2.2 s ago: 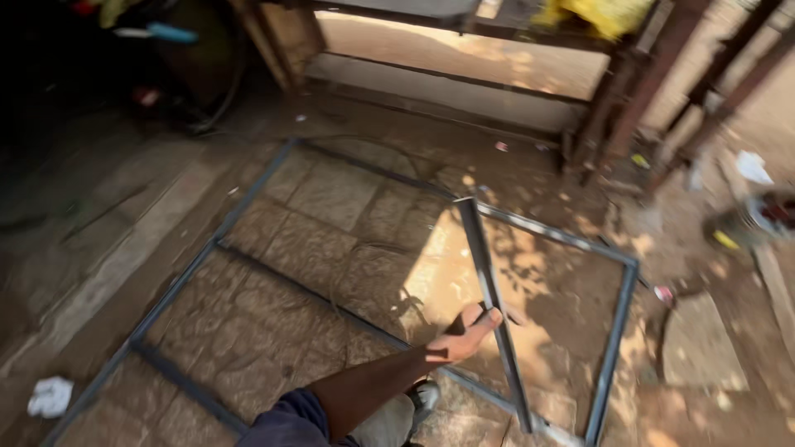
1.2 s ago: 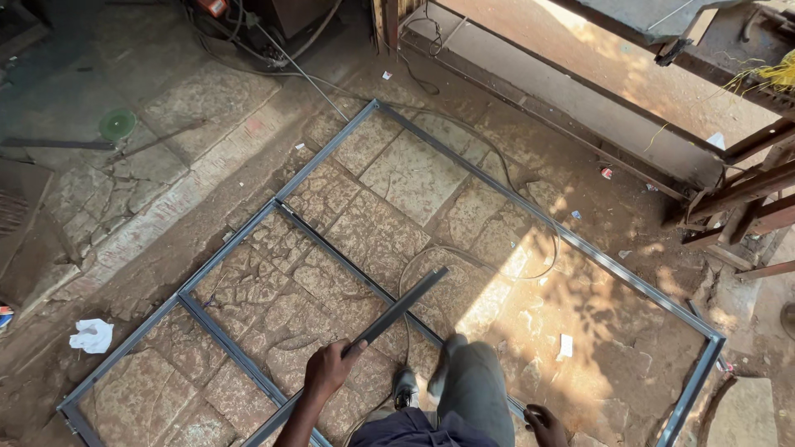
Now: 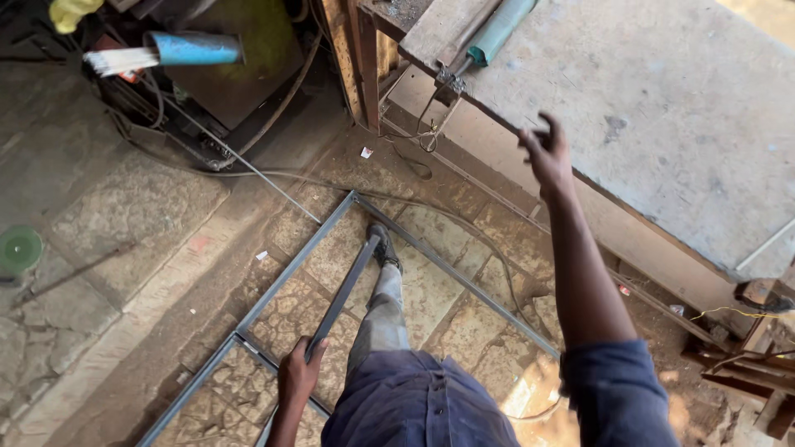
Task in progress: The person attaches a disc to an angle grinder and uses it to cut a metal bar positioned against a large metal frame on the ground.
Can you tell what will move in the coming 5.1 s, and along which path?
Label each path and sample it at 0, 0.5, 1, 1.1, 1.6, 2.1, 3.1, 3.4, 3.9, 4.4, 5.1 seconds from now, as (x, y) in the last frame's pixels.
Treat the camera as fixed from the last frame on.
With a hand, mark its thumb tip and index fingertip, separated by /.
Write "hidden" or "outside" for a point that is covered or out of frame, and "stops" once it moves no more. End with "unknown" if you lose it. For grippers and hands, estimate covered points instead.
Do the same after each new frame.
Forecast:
grey metal angle bar: (317, 341) (337, 189) (392, 87) (427, 70) (535, 55) (532, 44) stops
teal angle grinder: (502, 27) (524, 37) (558, 77) (581, 122) (616, 315) (542, 251) (529, 243) (524, 253) (506, 255) (514, 243) (497, 247)
worn grey-brown grinding disc: hidden outside (586, 45) (623, 95) (692, 320) (582, 220) (555, 212) (552, 220) (528, 216) (532, 191) (504, 198)
left hand: (327, 344)/(319, 352) (331, 238)/(322, 244) (371, 148)/(369, 132) (389, 139)/(409, 116) (499, 126)/(513, 100) (542, 203)/(554, 234) (507, 207)/(524, 230) (517, 208)/(532, 233) (498, 211)/(519, 232) (497, 193)/(520, 204) (472, 203)/(497, 210)
right hand: (522, 134)/(540, 116) (494, 62)/(536, 62) (552, 102)/(543, 106) (562, 163)/(557, 157) (568, 350)/(574, 334) (510, 305)/(500, 275) (548, 228)/(552, 199) (563, 193)/(527, 208) (531, 200)/(518, 210) (543, 159)/(513, 182) (513, 184)/(493, 194)

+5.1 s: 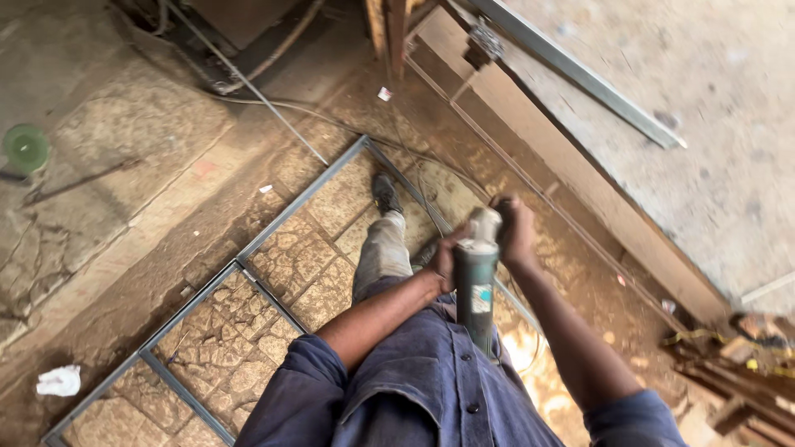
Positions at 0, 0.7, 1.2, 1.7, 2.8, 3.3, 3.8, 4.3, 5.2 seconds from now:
teal angle grinder: (477, 283) (473, 275) (478, 277) (472, 271) (459, 207) (451, 191) (451, 182) (470, 227) (468, 230)
worn grey-brown grinding disc: (501, 221) (461, 212) (470, 216) (464, 211) (435, 163) (426, 139) (280, 14) outside outside
round metal lock nut: hidden (464, 213) (475, 215) (501, 203) hidden hidden hidden hidden hidden
left hand: (464, 223)/(489, 232) (427, 210)/(469, 208) (439, 210)/(480, 214) (431, 204)/(482, 221) (442, 171)/(421, 157) (436, 150)/(429, 137) (282, 5)/(274, 10) outside outside
right hand: (515, 205)/(492, 207) (462, 251)/(460, 239) (478, 225)/(485, 206) (508, 202)/(499, 195) (459, 249)/(476, 217) (451, 229)/(468, 202) (447, 223)/(469, 197) (457, 259)/(483, 236) (454, 262)/(474, 243)

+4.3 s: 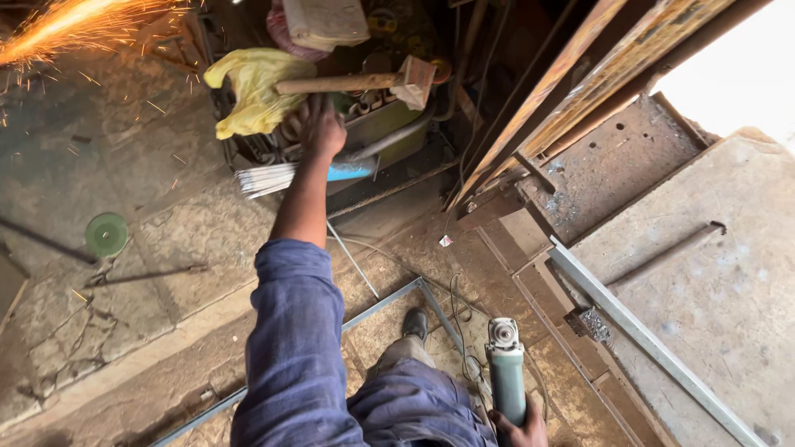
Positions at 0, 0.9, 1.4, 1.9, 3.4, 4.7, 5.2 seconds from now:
teal angle grinder: (507, 376) (505, 381) (492, 368) (514, 399) outside outside outside
worn grey-brown grinding disc: (363, 156) (317, 111) (317, 111) (317, 111) hidden hidden hidden
green cutting disc: (335, 101) (326, 75) (476, 279) (561, 378) (571, 413) outside outside
left hand: (341, 117)/(327, 91) (312, 71)/(310, 67) (450, 267)/(446, 258) (530, 354)/(521, 340) (534, 377)/(548, 418) (552, 397)/(563, 418) (548, 392)/(556, 414)
right hand: (489, 411)/(518, 388) (486, 416)/(508, 395) (474, 405)/(498, 382) (493, 434)/(521, 407) outside outside (590, 446)/outside

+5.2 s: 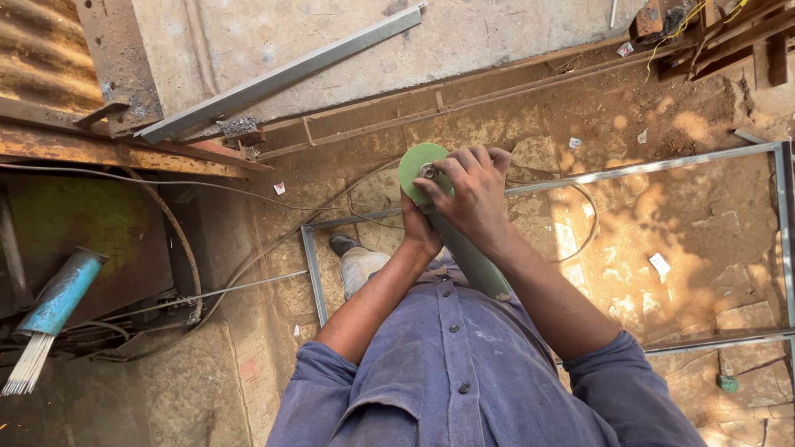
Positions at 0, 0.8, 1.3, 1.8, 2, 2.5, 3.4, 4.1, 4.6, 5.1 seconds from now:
green cutting disc: (427, 171) (426, 172) (426, 171) (426, 172) (426, 171) (422, 172) (474, 161) (493, 173) (505, 171) (498, 168)
left hand: (402, 177)/(437, 167) (400, 176)/(437, 165) (399, 176)/(436, 166) (398, 178)/(434, 164) (399, 178)/(435, 167) (393, 175)/(444, 173) (425, 179)/(459, 174) (451, 167)/(472, 171) (456, 172)/(475, 173) (454, 178)/(481, 182)
right hand: (417, 185)/(438, 165) (430, 186)/(427, 163) (411, 184)/(444, 173) (424, 184)/(428, 163) (416, 186)/(441, 173) (467, 158)/(449, 167) (478, 255)/(465, 205) (521, 142)/(489, 152) (544, 142)/(510, 150) (509, 171)/(503, 157)

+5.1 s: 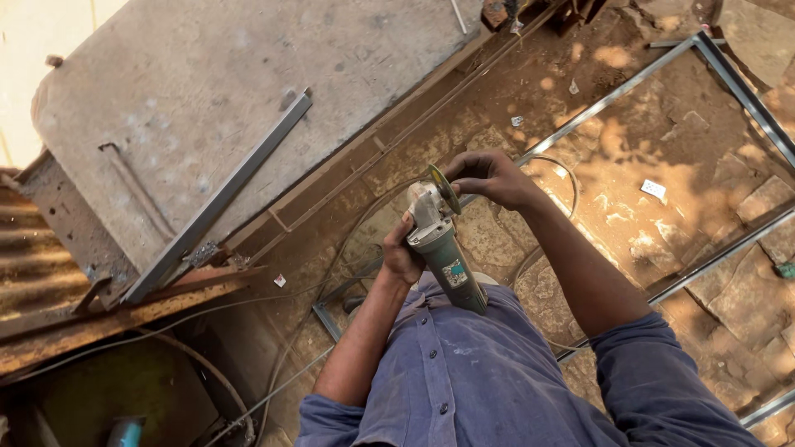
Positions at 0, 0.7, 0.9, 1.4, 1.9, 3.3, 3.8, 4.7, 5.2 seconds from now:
grey metal angle bar: (220, 200) (220, 200) (220, 200) (220, 200) (220, 200) (228, 259) (399, 120) (475, 111) (483, 83)
teal angle grinder: (446, 253) (447, 261) (451, 267) (450, 267) (483, 204) (684, 92) (731, 30) (712, 25) (696, 56)
green cutting disc: (443, 189) (453, 192) (456, 192) (452, 209) (531, 132) (732, 5) outside outside (652, 12)
round metal lock nut: hidden hidden hidden hidden (534, 132) (723, 11) outside outside (647, 15)
thin white welding rod: (458, 15) (458, 15) (458, 15) (458, 15) (458, 15) (458, 15) (458, 15) (412, 42) (405, 37)
left hand: (406, 216)/(437, 205) (413, 230)/(440, 201) (421, 230)/(449, 204) (396, 221)/(440, 208) (449, 239)/(442, 206) (271, 240)/(258, 227) (456, 121)/(434, 102) (511, 110)/(486, 95) (528, 82)/(506, 72)
right hand: (453, 189)/(442, 178) (455, 206)/(430, 180) (454, 204)/(434, 185) (479, 194)/(471, 224) (488, 237)/(450, 205) (648, 115)/(699, 66) (694, 53)/outside (693, 45)/outside (674, 80)/(694, 35)

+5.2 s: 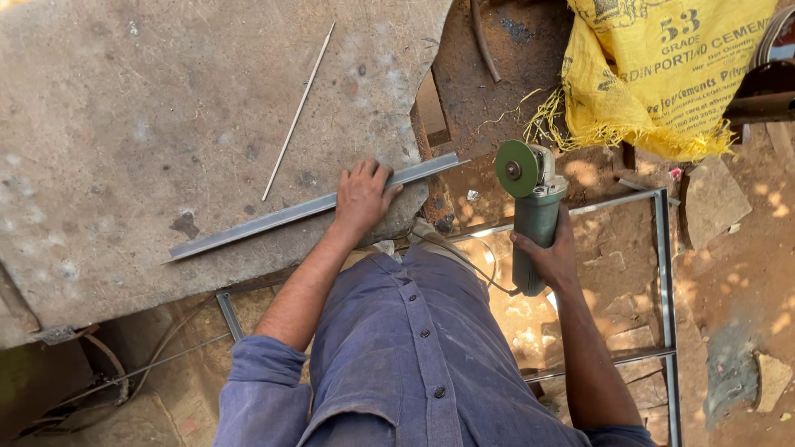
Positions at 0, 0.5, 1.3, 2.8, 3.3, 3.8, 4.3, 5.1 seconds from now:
teal angle grinder: (537, 221) (525, 230) (515, 231) (514, 228) stops
green cutting disc: (517, 169) (504, 176) (475, 185) stops
round metal lock nut: (513, 170) (500, 176) (472, 188) (471, 187) stops
left hand: (403, 188)/(388, 170) (399, 193)/(391, 175) (413, 195)/(399, 174) stops
right hand: (513, 236)/(544, 201) (503, 245)/(543, 208) (497, 247)/(532, 204) stops

